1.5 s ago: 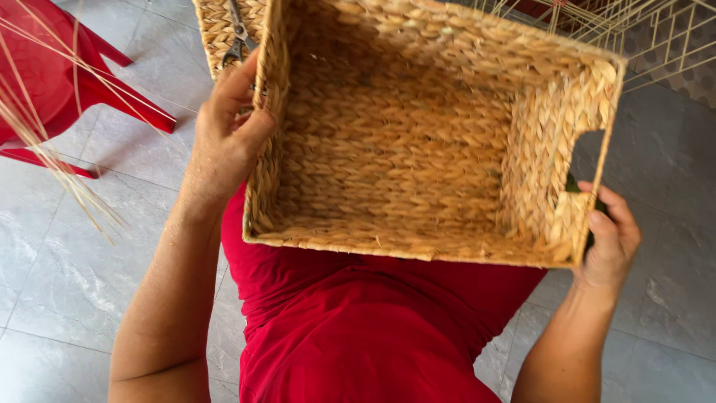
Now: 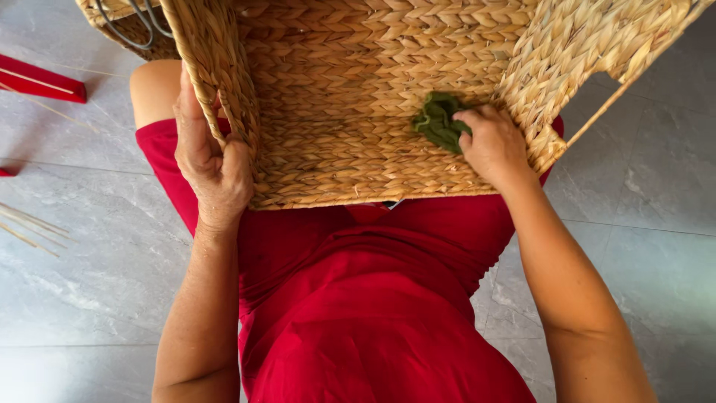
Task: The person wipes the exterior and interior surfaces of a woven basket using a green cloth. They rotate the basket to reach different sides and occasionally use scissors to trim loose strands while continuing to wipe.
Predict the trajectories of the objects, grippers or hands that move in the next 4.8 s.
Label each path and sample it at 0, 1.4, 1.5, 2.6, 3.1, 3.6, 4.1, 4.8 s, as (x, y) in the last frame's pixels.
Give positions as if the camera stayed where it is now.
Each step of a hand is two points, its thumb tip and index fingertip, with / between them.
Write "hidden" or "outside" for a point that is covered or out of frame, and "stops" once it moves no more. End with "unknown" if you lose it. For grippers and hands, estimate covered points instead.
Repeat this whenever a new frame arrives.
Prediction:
woven rectangular basket: (392, 78) (397, 87) (398, 88) (394, 76) (400, 90) (382, 93) (383, 97) (398, 95)
green cloth: (441, 121) (282, 168) (290, 165) (457, 124) (285, 151) (435, 144) (306, 164) (286, 145)
left hand: (229, 144)/(195, 73) (235, 141)/(198, 71) (235, 139)/(197, 73) (237, 140)/(201, 69) (246, 136)/(209, 75) (244, 143)/(211, 75) (238, 139)/(204, 70) (239, 139)/(205, 70)
right hand: (454, 136)/(443, 119) (304, 201)/(292, 190) (320, 194)/(302, 185) (464, 130)/(453, 110) (300, 158)/(284, 137) (443, 145)/(435, 126) (339, 176)/(319, 159) (317, 162)/(293, 142)

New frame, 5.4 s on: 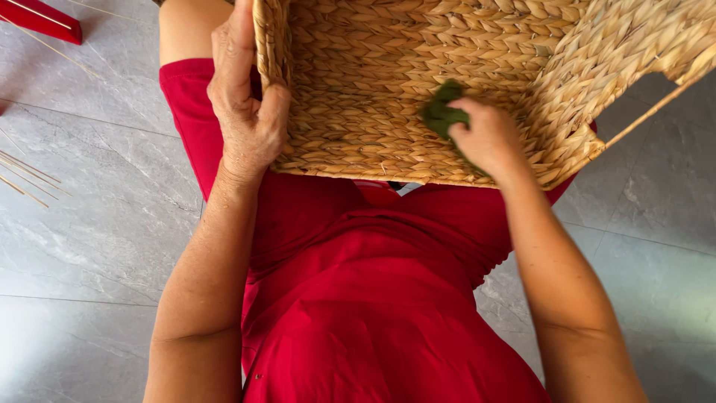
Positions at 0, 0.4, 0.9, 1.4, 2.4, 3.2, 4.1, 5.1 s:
woven rectangular basket: (431, 67) (436, 63) (439, 60) (434, 68) (438, 68) (429, 57) (412, 30) (399, 54)
green cloth: (446, 114) (315, 128) (457, 121) (382, 113) (414, 129) (387, 111) (446, 166) (408, 157)
left hand: (270, 86)/(250, 4) (269, 84)/outside (272, 89)/outside (273, 89)/(247, 10) (272, 94)/(251, 11) (260, 95)/(233, 7) unknown
right hand: (460, 129)/(452, 109) (342, 146)/(327, 121) (459, 129)/(456, 109) (402, 125)/(388, 105) (431, 143)/(420, 125) (405, 127)/(387, 107) (465, 164)/(460, 136) (429, 174)/(423, 151)

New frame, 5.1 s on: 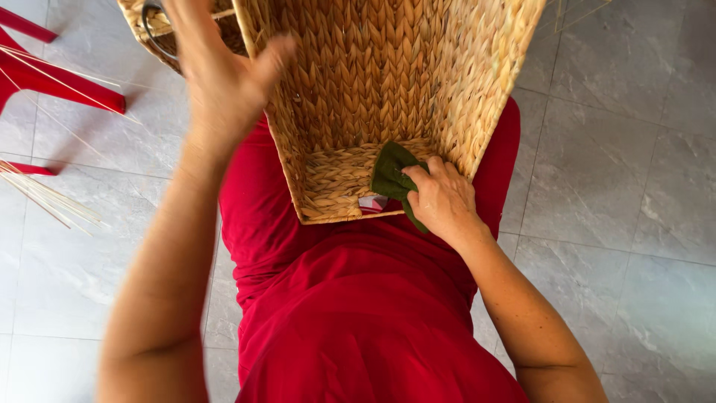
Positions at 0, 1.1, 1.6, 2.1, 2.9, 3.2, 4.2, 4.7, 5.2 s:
woven rectangular basket: (375, 90) (385, 102) (378, 99) (380, 99) (381, 102) (383, 105) (386, 106) (367, 42) (397, 28)
green cloth: (395, 179) (377, 138) (407, 140) (326, 161) (330, 164) (412, 146) (335, 193) (362, 159) (416, 144)
left hand: (290, 39)/outside (307, 137)/(258, 67) (304, 137)/(257, 66) (304, 139)/(261, 66) (303, 136)/(262, 64) (304, 138)/(261, 66) (308, 136)/(263, 64) (313, 139)/(283, 79) (333, 150)/(299, 73)
right hand: (415, 193)/(408, 172) (381, 165)/(381, 146) (425, 154)/(413, 127) (341, 183)/(332, 163) (348, 190)/(338, 169) (425, 164)/(415, 141) (355, 214)/(341, 197) (368, 184)/(369, 187) (433, 173)/(430, 169)

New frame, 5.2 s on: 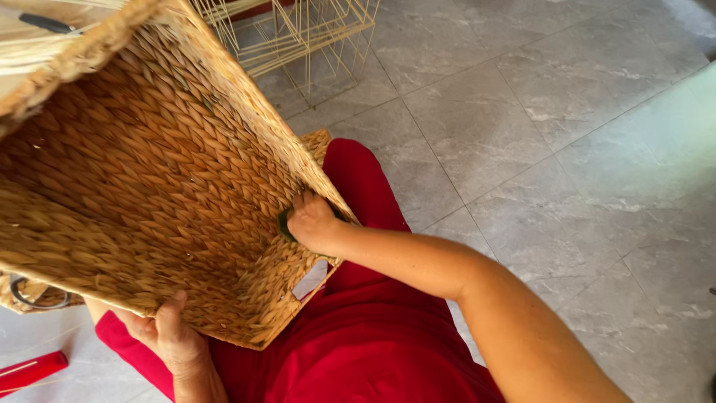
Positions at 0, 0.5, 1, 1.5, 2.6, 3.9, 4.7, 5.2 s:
woven rectangular basket: (162, 185) (166, 186) (197, 173) (210, 210) (224, 223) (214, 221) (222, 210) (212, 212)
green cloth: (288, 222) (271, 273) (284, 253) (298, 249) (206, 282) (282, 238) (204, 295) (284, 217)
left hand: (180, 300)/(108, 270) (185, 304)/(117, 271) (148, 272)/(78, 205) (171, 206)/(224, 131) (115, 353)/(28, 324) (105, 359)/(16, 336) (103, 358)/(22, 338) (96, 355)/(22, 337)
right hand: (317, 232)/(315, 229) (297, 266)/(287, 265) (286, 249)/(268, 233) (293, 239)/(279, 219) (229, 300)/(203, 289) (303, 240)/(280, 234) (229, 300)/(200, 291) (295, 229)/(281, 217)

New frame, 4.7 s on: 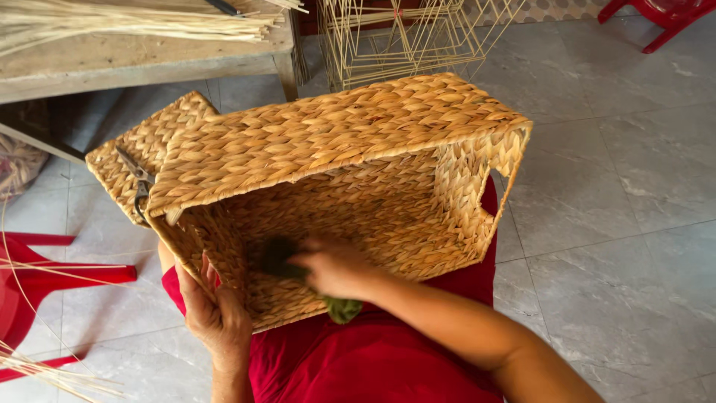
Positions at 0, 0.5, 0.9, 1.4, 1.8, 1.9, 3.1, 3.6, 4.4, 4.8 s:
green cloth: (291, 264) (372, 218) (273, 254) (373, 220) (294, 244) (331, 233) (407, 226) (272, 262) (276, 249) (401, 203)
right hand: (310, 276)/(289, 260) (379, 231)/(368, 216) (299, 271)/(276, 255) (379, 231)/(370, 216) (322, 258)/(300, 243) (353, 242)/(332, 228) (419, 232)/(410, 213) (298, 279)/(276, 261) (300, 278)/(279, 260) (408, 218)/(396, 200)

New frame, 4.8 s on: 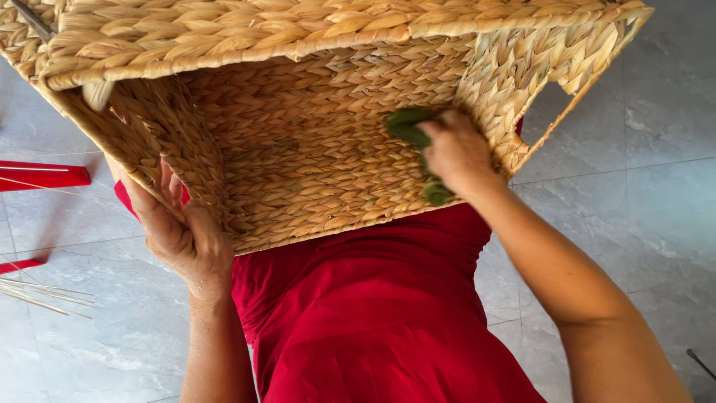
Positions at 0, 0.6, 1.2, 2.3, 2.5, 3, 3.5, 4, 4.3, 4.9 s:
woven rectangular basket: (330, 118) (329, 115) (337, 117) (332, 136) (330, 142) (306, 139) (326, 130) (334, 108) (348, 97) (307, 126)
green cloth: (415, 134) (318, 192) (417, 179) (360, 185) (381, 158) (317, 214) (317, 213) (312, 211) (305, 221) (317, 227)
metal scissors: (36, 22) (36, 22) (36, 22) (36, 22) (36, 22) (36, 22) (36, 22) (36, 22) (76, 73) hidden
left hand: (188, 210)/(127, 171) (186, 213)/(141, 172) (197, 215)/(161, 182) unknown
right hand: (421, 154)/(410, 130) (335, 204)/(317, 188) (430, 178)/(421, 157) (378, 193)/(364, 175) (398, 174)/(385, 160) (334, 243)/(320, 223) (336, 237)/(316, 219) (329, 227)/(318, 192) (324, 233)/(310, 216) (334, 234)/(327, 209)

